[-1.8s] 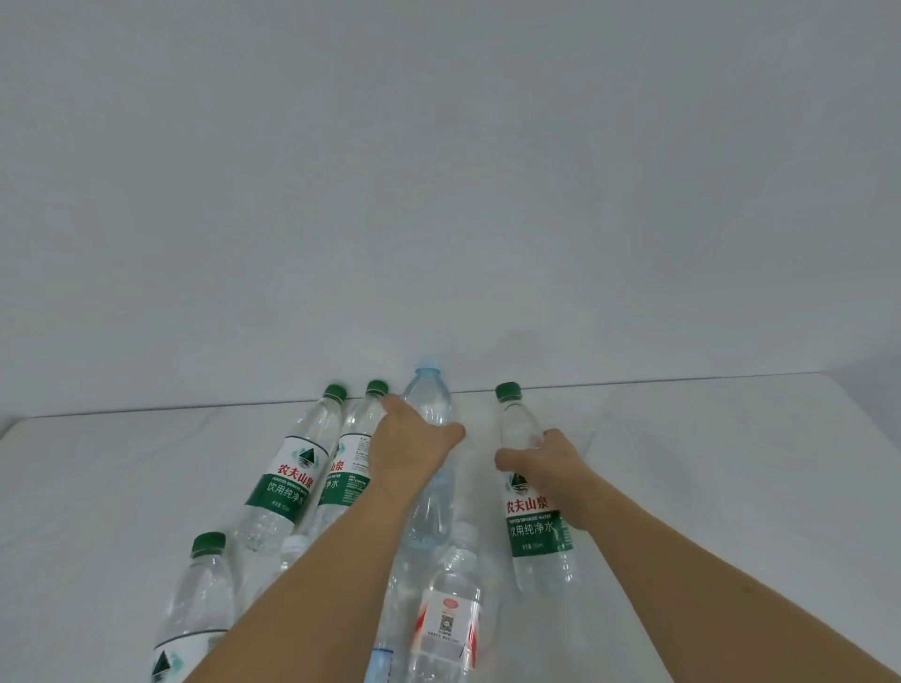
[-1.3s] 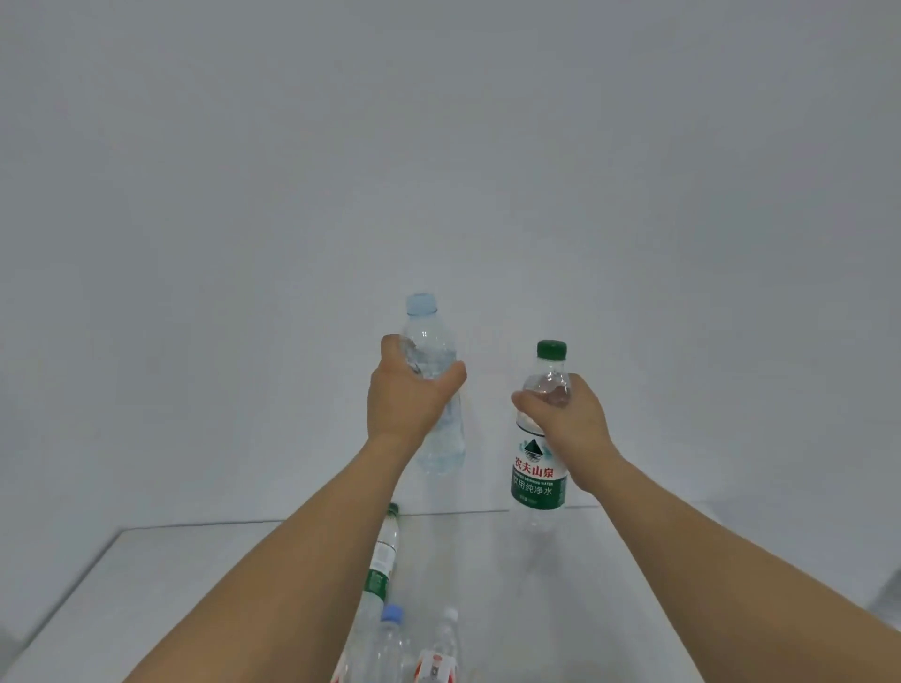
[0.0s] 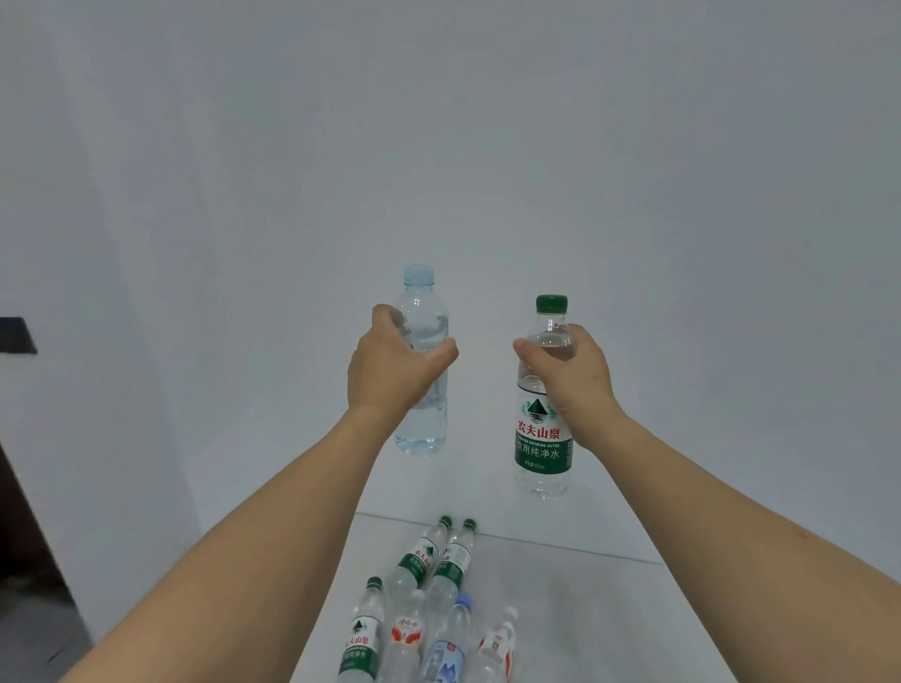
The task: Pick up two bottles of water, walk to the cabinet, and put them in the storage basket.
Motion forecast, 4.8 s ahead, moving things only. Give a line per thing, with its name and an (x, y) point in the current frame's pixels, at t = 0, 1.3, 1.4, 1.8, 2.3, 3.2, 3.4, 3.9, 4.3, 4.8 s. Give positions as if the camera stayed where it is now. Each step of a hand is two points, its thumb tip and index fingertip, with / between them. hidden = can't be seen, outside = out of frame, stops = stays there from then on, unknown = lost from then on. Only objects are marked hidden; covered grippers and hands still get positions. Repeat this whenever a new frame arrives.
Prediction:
pale blue water bottle: (421, 363) outside outside outside outside outside outside outside outside outside
green-label water bottle: (545, 401) outside outside outside outside outside outside outside outside outside
left hand: (450, 344)/(406, 321) outside outside outside outside outside outside outside outside outside
right hand: (518, 339)/(534, 336) outside outside outside outside outside outside outside outside outside

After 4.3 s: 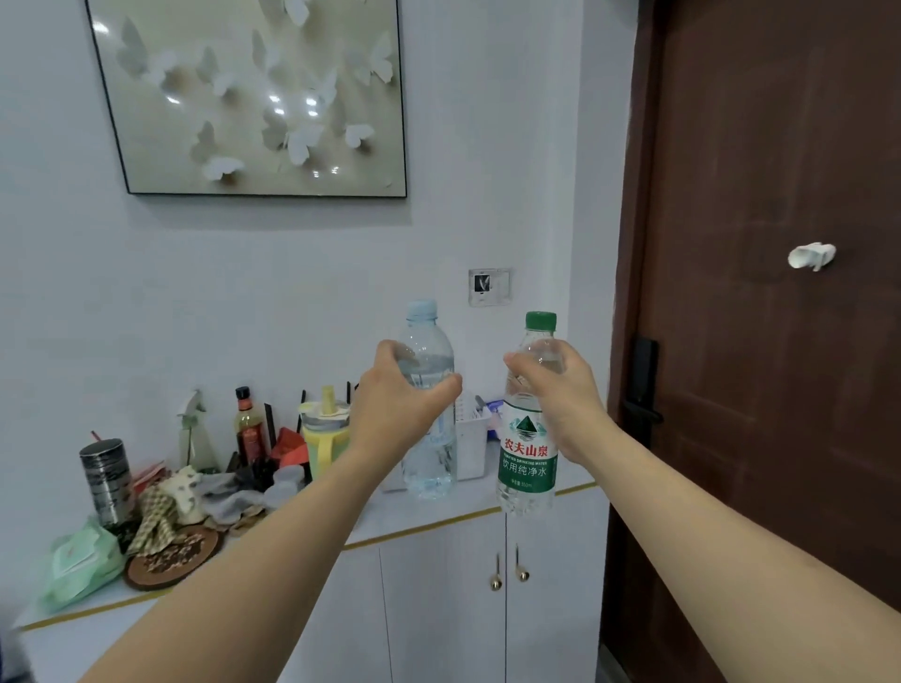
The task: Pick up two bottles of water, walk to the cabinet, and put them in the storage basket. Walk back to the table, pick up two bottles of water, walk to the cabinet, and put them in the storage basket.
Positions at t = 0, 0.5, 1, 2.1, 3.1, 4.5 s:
pale blue water bottle: (427, 403) (431, 335) (438, 343) (443, 404) (440, 383) hidden
green-label water bottle: (529, 418) (481, 340) (466, 339) (460, 391) (459, 378) hidden
left hand: (459, 375)/(416, 355) (445, 321)/(418, 318) (448, 342)/(423, 336) (452, 411)/(436, 398) (551, 346)/(547, 328) unknown
right hand: (505, 353)/(521, 346) (483, 307)/(485, 310) (457, 323)/(457, 325) (458, 388)/(457, 377) (594, 349)/(612, 335) unknown

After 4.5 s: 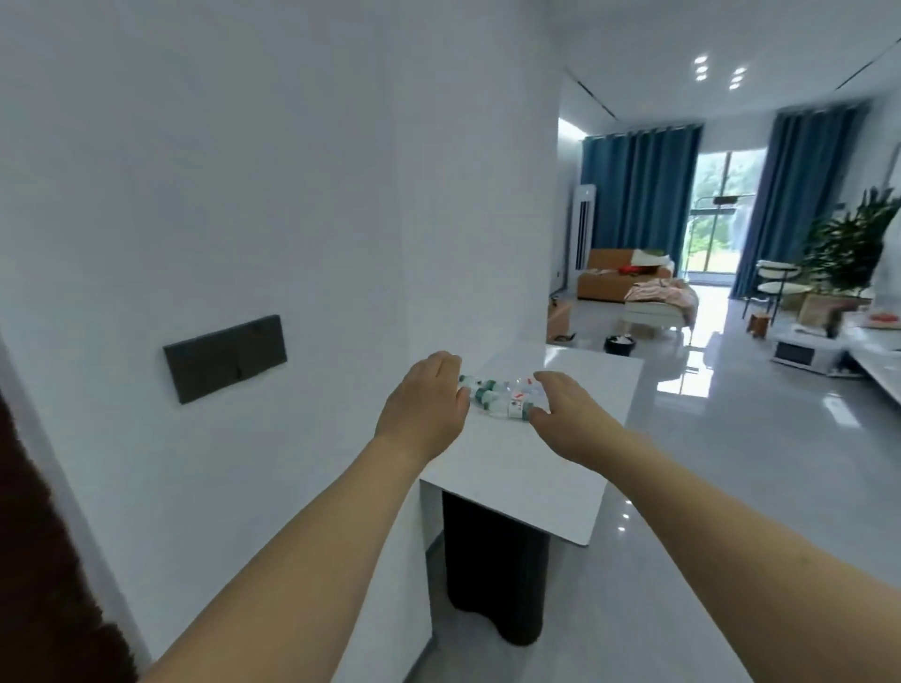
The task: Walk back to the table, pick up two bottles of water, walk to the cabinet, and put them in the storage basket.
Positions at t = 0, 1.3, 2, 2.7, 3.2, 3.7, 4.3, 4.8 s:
left hand: (463, 383)/(455, 356) (596, 300)/(591, 287) (677, 273)/(673, 267) (667, 256)/(664, 251) (650, 255)/(645, 252) (584, 260)/(573, 255) (532, 286)/(518, 284) (522, 363)/(519, 370)
right hand: (537, 405)/(539, 373) (642, 306)/(644, 296) (716, 280)/(718, 270) (698, 263)/(699, 254) (678, 262)/(675, 261) (605, 262)/(598, 256) (553, 284)/(540, 279) (529, 361)/(532, 363)

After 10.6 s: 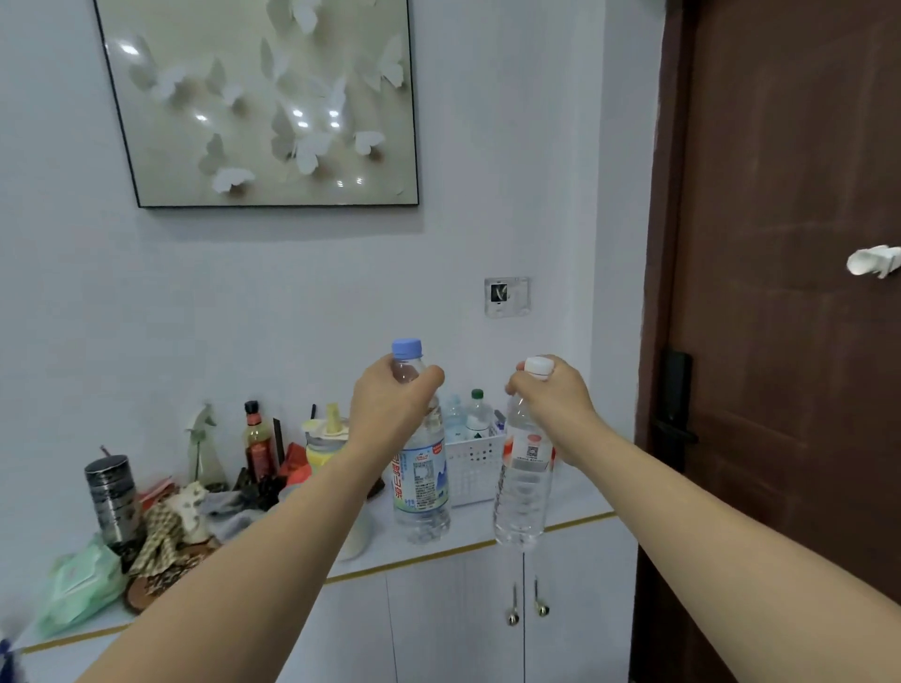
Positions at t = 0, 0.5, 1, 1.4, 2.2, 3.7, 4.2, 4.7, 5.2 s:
blue-capped water bottle with colorful label: (418, 445) (428, 376) (415, 366) (409, 394) (409, 424) (405, 397) (405, 397) hidden hidden
white-capped water bottle with red label: (527, 455) (501, 369) (470, 353) (442, 379) (438, 407) hidden (438, 401) hidden hidden
left hand: (433, 372)/(419, 384) (430, 335)/(419, 343) (412, 334)/(404, 338) (409, 370)/(402, 374) (409, 401)/(400, 403) (470, 357)/(463, 363) (600, 370)/(593, 375) (878, 420)/(888, 397) unknown
right hand: (515, 383)/(516, 372) (497, 343)/(504, 339) (449, 340)/(455, 339) (422, 373)/(429, 370) (424, 413)/(425, 400) (518, 362)/(528, 351) (665, 382)/(686, 367) outside unknown

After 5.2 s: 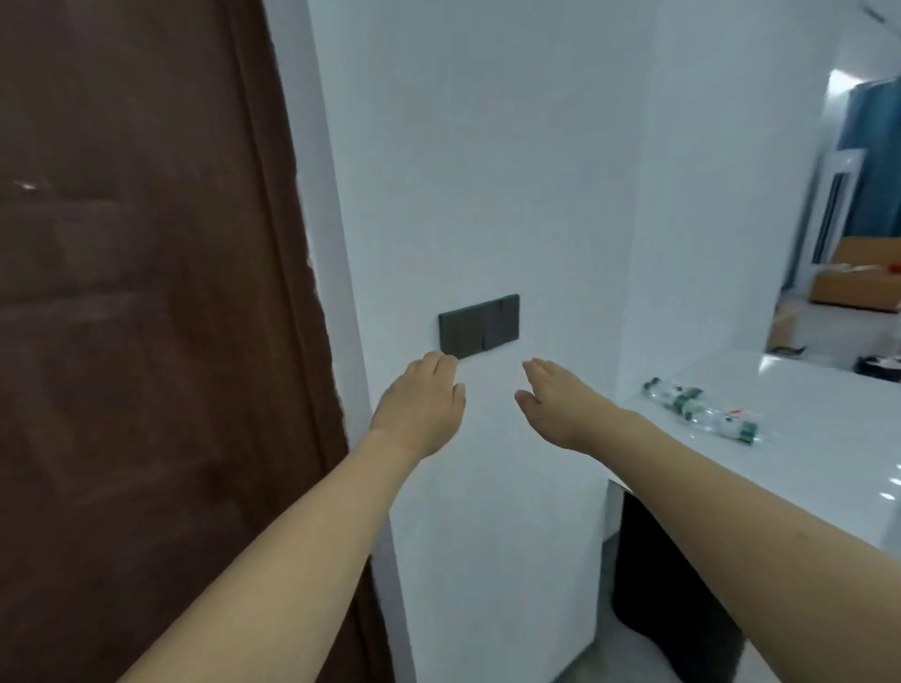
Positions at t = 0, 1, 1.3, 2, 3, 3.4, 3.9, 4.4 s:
left hand: (459, 379)/(452, 355) outside outside outside outside outside (884, 250)/(863, 245) (798, 276)/(774, 275)
right hand: (524, 387)/(530, 380) outside outside outside outside outside outside (820, 273)/(801, 274)

